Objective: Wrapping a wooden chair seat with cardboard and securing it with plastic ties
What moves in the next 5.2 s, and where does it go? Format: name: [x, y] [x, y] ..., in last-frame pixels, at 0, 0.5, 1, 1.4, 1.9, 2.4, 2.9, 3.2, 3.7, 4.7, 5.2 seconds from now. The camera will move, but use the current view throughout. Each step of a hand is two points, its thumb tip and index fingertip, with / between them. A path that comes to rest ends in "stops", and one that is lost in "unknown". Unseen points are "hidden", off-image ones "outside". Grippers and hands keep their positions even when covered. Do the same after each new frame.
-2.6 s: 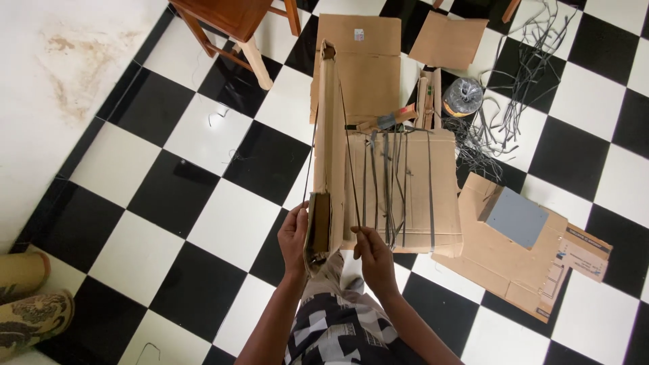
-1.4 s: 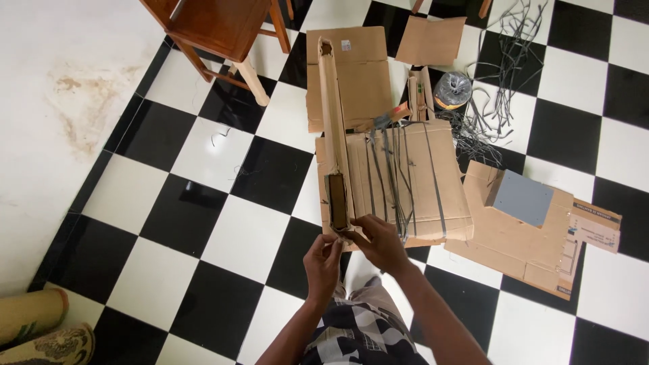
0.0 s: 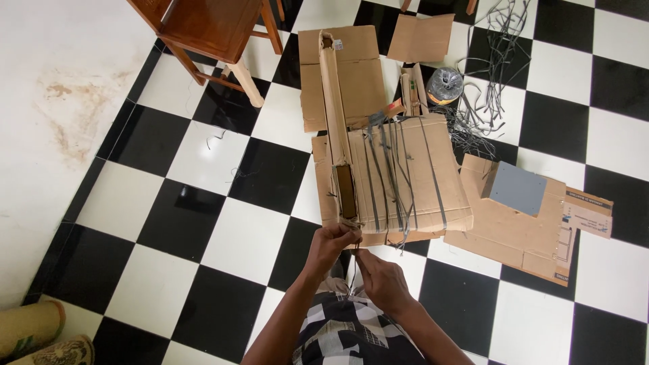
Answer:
black plastic tie string: [356, 249] [357, 238] [363, 246] [356, 234] [350, 229] [349, 223] [348, 219] [345, 216] [349, 233] [347, 214] [345, 216]
left hand: [357, 234]/[358, 237] [353, 236]/[354, 240] [353, 235]/[353, 241] [358, 232]/[354, 240] [355, 241]/[356, 237] [350, 231]/[350, 238] [339, 218]/[357, 226] [340, 221]/[356, 230] [339, 243]/[335, 253] [310, 176]/[316, 191] [311, 165]/[316, 181]
right hand: [358, 261]/[355, 255] [362, 248]/[364, 237] [394, 239]/[378, 231] [362, 245]/[358, 241] [361, 241]/[356, 232] [356, 238]/[355, 234] [359, 231]/[357, 237] [357, 233]/[356, 232] [360, 236]/[361, 239] [373, 224]/[367, 224] [370, 235]/[364, 233]

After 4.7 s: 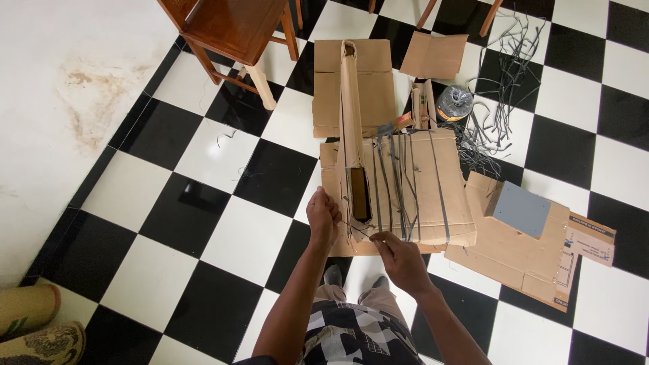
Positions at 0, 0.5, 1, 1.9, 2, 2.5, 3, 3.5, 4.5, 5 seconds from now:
left hand: [319, 187]/[323, 203] [320, 177]/[324, 193] [319, 182]/[324, 198] [324, 175]/[329, 190] [325, 174]/[329, 190] [326, 204]/[326, 211] [350, 228]/[349, 226] [349, 230]/[351, 235] [358, 242]/[361, 241] [355, 253]/[352, 243]
right hand: [379, 241]/[373, 240] [375, 251]/[369, 249] [358, 259]/[359, 260] [349, 244]/[350, 253] [350, 245]/[353, 255] [360, 239]/[363, 251] [359, 239]/[362, 238] [361, 242]/[361, 245] [363, 250]/[362, 245] [357, 250]/[353, 244]

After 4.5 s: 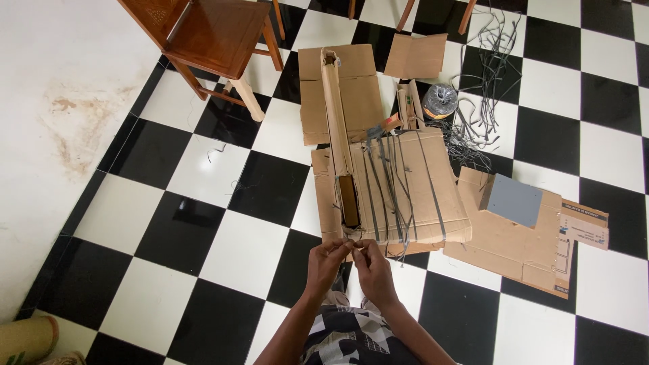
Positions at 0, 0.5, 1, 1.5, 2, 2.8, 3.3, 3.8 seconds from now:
black plastic tie string: [351, 241] [346, 242] [345, 244] [344, 240] [346, 239] stops
left hand: [350, 245]/[353, 244] [348, 256]/[345, 247] [343, 256]/[344, 256] [332, 238]/[345, 245] [336, 239]/[346, 246] [346, 245]/[350, 234] [343, 244]/[344, 241] [327, 232]/[327, 231]

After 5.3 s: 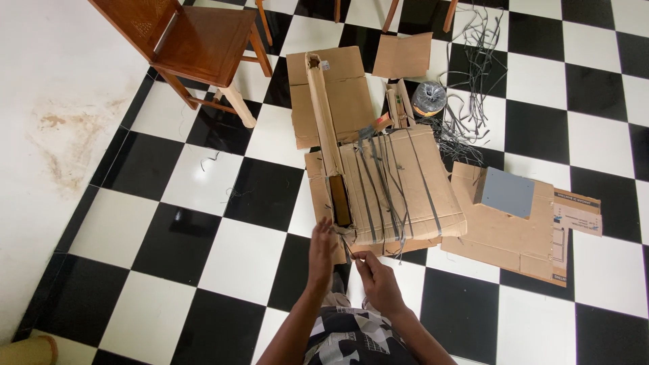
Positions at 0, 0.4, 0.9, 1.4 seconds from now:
left hand: [326, 233]/[326, 218] [351, 238]/[334, 218] [351, 240]/[339, 219] [348, 247]/[341, 239]
right hand: [359, 264]/[353, 260] [360, 267]/[354, 266] [361, 270]/[355, 270] [364, 275]/[358, 276]

